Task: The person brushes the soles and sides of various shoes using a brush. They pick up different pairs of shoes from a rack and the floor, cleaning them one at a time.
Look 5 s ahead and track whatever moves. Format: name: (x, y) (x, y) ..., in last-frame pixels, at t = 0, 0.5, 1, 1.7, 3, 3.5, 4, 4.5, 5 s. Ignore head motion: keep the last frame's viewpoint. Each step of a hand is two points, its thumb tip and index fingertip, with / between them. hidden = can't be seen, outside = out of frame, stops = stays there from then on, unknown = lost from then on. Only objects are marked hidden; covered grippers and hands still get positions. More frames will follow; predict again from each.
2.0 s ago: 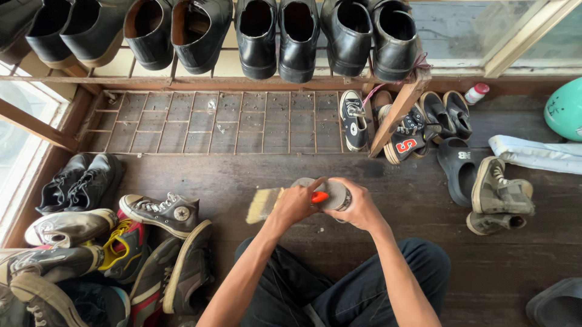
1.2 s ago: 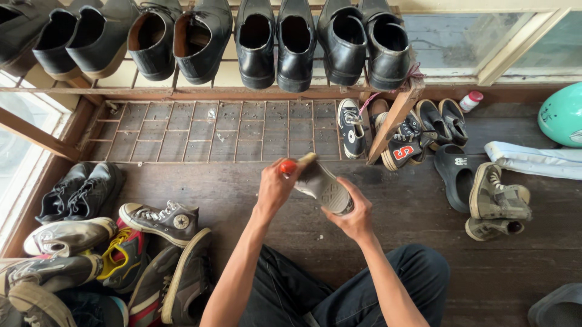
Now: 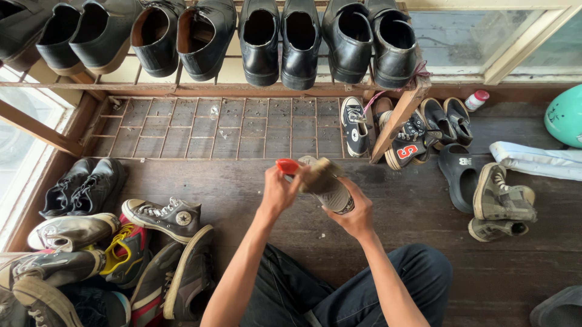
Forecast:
paintbrush with red-tipped handle: (305, 172) (285, 163) (296, 166) (270, 158) (275, 179) (305, 217) (290, 172) (302, 142) (311, 156)
black high-top sneaker: (328, 188) (327, 184) (334, 184) (332, 190) (335, 173) (330, 152) (311, 142) (323, 122) (326, 130)
left hand: (306, 166)/(306, 167) (273, 150)/(275, 160) (298, 170)/(299, 170) (266, 158)/(268, 158) (279, 174)/(278, 170) (332, 198)/(331, 182) (309, 152)/(309, 147) (320, 123)/(321, 119) (329, 137)/(329, 137)
right hand: (322, 206)/(338, 178) (327, 205)/(344, 176) (343, 189)/(358, 175) (360, 190)/(358, 189) (362, 183)/(336, 179) (348, 181)/(327, 177) (341, 166)/(324, 174) (323, 210)/(356, 184) (322, 212)/(354, 187)

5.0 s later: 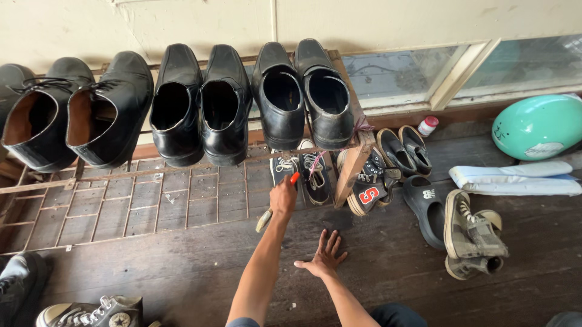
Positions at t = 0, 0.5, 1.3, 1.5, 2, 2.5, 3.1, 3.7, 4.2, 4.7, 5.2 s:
paintbrush with red-tipped handle: (274, 205) (274, 213) (247, 279) (256, 282) (265, 262) (268, 245) (284, 222) (286, 215) (296, 210) (273, 218) (159, 300)
left hand: (290, 182)/(290, 181) (289, 198)/(281, 188) (257, 249)/(249, 244) (267, 254)/(260, 249) (276, 234)/(272, 229) (295, 216)/(281, 193) (302, 195)/(304, 190) (308, 200)/(281, 185) (304, 191)/(301, 187) (281, 206)/(277, 197) (158, 268)/(160, 263)
right hand: (296, 265)/(326, 229) (295, 264)/(325, 227) (290, 210)/(298, 189) (292, 199)/(297, 192) (286, 192)/(292, 191) (313, 186)/(319, 179) (322, 193)/(323, 191) (310, 196)/(334, 181) (317, 197)/(328, 187) (311, 211)/(333, 198) (241, 241)/(244, 238)

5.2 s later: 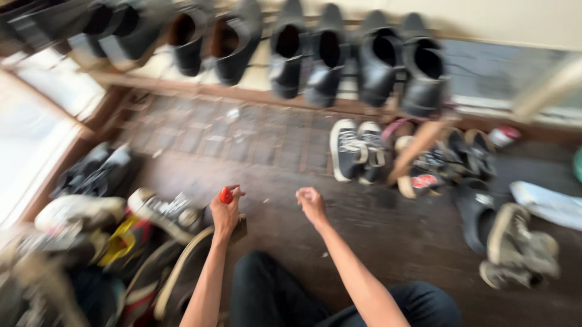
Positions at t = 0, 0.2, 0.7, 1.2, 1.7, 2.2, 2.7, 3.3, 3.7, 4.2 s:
paintbrush with red-tipped handle: (232, 213) (188, 243) outside outside outside outside outside (235, 257) (294, 241) (310, 230)
gray-brown high-top sneaker: (168, 213) (168, 213) (168, 213) (196, 205) (197, 211) (222, 201) (255, 179) (311, 195) (344, 227) (338, 219)
gray-brown high-top sneaker: (45, 289) (45, 289) (45, 289) (61, 314) (58, 312) outside (50, 315) (229, 227) (318, 226) (312, 221)
left hand: (237, 188)/(238, 187) (188, 214)/(189, 211) (77, 318)/(72, 315) outside outside outside (82, 305)/(84, 307) (240, 212)/(236, 222) (311, 215)/(307, 213) (326, 212)/(320, 212)
right hand: (298, 193)/(300, 193) (271, 187)/(273, 186) (196, 217)/(198, 214) (202, 232)/(207, 221) (214, 219)/(222, 205) (226, 193)/(236, 192) (274, 169)/(271, 162) (337, 188)/(339, 181) (352, 221)/(361, 222) (347, 239)/(364, 227)

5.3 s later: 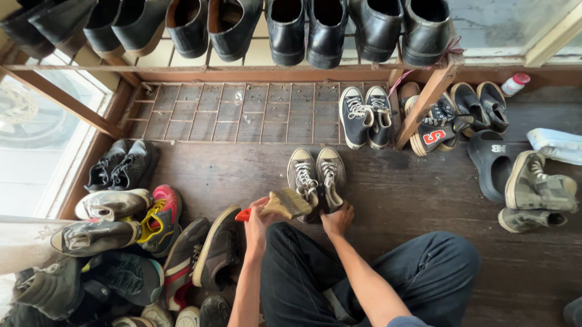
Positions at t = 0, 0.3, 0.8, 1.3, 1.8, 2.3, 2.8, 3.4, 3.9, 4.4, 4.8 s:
paintbrush with red-tipped handle: (276, 206) (285, 198) (292, 197) (311, 164) (366, 184) (328, 129) (322, 136) (352, 168) (342, 141) (319, 130) (357, 168)
gray-brown high-top sneaker: (331, 178) (340, 181) (338, 182) (362, 178) (363, 169) (362, 170) (362, 166) (359, 168) (365, 175) (358, 171) (362, 159)
left hand: (257, 205)/(267, 198) (255, 205)/(271, 197) (271, 204)/(281, 194) (307, 166)/(306, 158) (356, 191)/(362, 180) (330, 133)/(338, 119) (320, 131)/(319, 127) (357, 162)/(358, 160) (342, 148)/(354, 133) (322, 129)/(320, 122) (353, 169)/(356, 162)
right hand: (321, 209)/(345, 198) (347, 197)/(357, 195) (332, 214)/(352, 203) (364, 197)/(354, 199) (368, 192)/(359, 193) (365, 192)/(357, 188) (368, 188)/(358, 184) (364, 187)/(354, 185) (360, 191)/(353, 190) (365, 191)/(354, 188) (371, 187)/(356, 186)

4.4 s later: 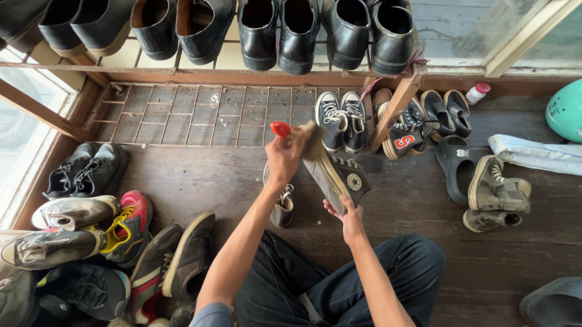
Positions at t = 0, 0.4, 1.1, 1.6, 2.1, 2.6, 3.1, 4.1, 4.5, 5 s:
paintbrush with red-tipped handle: (298, 136) (335, 174) (334, 164) (297, 125) (334, 181) (318, 152) (307, 159) (282, 146) (340, 197) (308, 154)
gray-brown high-top sneaker: (336, 177) (341, 165) (342, 175) (337, 174) (345, 172) (334, 170) (336, 167) (342, 160) (346, 152) (334, 165)
left hand: (301, 135)/(299, 129) (331, 175)/(334, 168) (328, 172)/(333, 159) (298, 130)/(297, 121) (334, 170)/(335, 167) (319, 158)/(320, 153) (303, 155)/(305, 155) (286, 146)/(288, 143) (332, 206)/(336, 200) (306, 155)/(307, 154)
right hand: (343, 197)/(333, 194) (349, 192)/(335, 192) (343, 195)/(336, 193) (339, 198)/(332, 195) (348, 198)/(344, 193) (355, 194)/(336, 194) (367, 193)/(341, 192) (375, 186)/(349, 182) (375, 180)/(352, 174) (362, 191)/(340, 188)

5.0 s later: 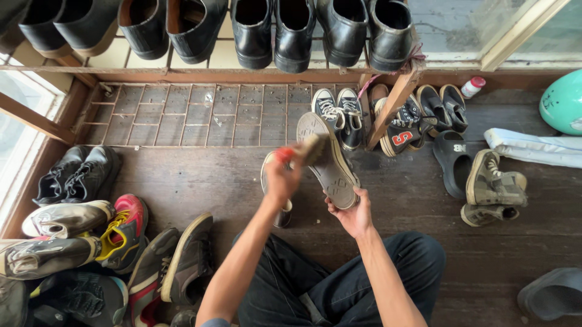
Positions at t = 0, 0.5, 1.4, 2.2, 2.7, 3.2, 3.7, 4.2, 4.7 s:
paintbrush with red-tipped handle: (301, 152) (309, 157) (294, 129) (288, 136) (311, 184) (313, 189) (302, 194) (296, 159) (325, 180)
gray-brown high-top sneaker: (328, 162) (329, 165) (330, 170) (326, 168) (345, 161) (341, 162) (338, 187) (349, 174) (351, 171)
left hand: (299, 153)/(300, 151) (309, 151)/(312, 156) (297, 129)/(297, 124) (288, 136)/(286, 129) (313, 183)/(316, 179) (349, 204)/(350, 162) (335, 182)/(327, 161) (303, 151)/(296, 153) (327, 191)/(328, 174)
right hand: (357, 187)/(334, 185) (361, 192)/(337, 188) (362, 197)/(339, 193) (359, 195)/(333, 189) (365, 183)/(348, 184) (360, 181)/(346, 186) (352, 187)/(351, 169) (365, 165)/(364, 162) (377, 163)/(373, 161)

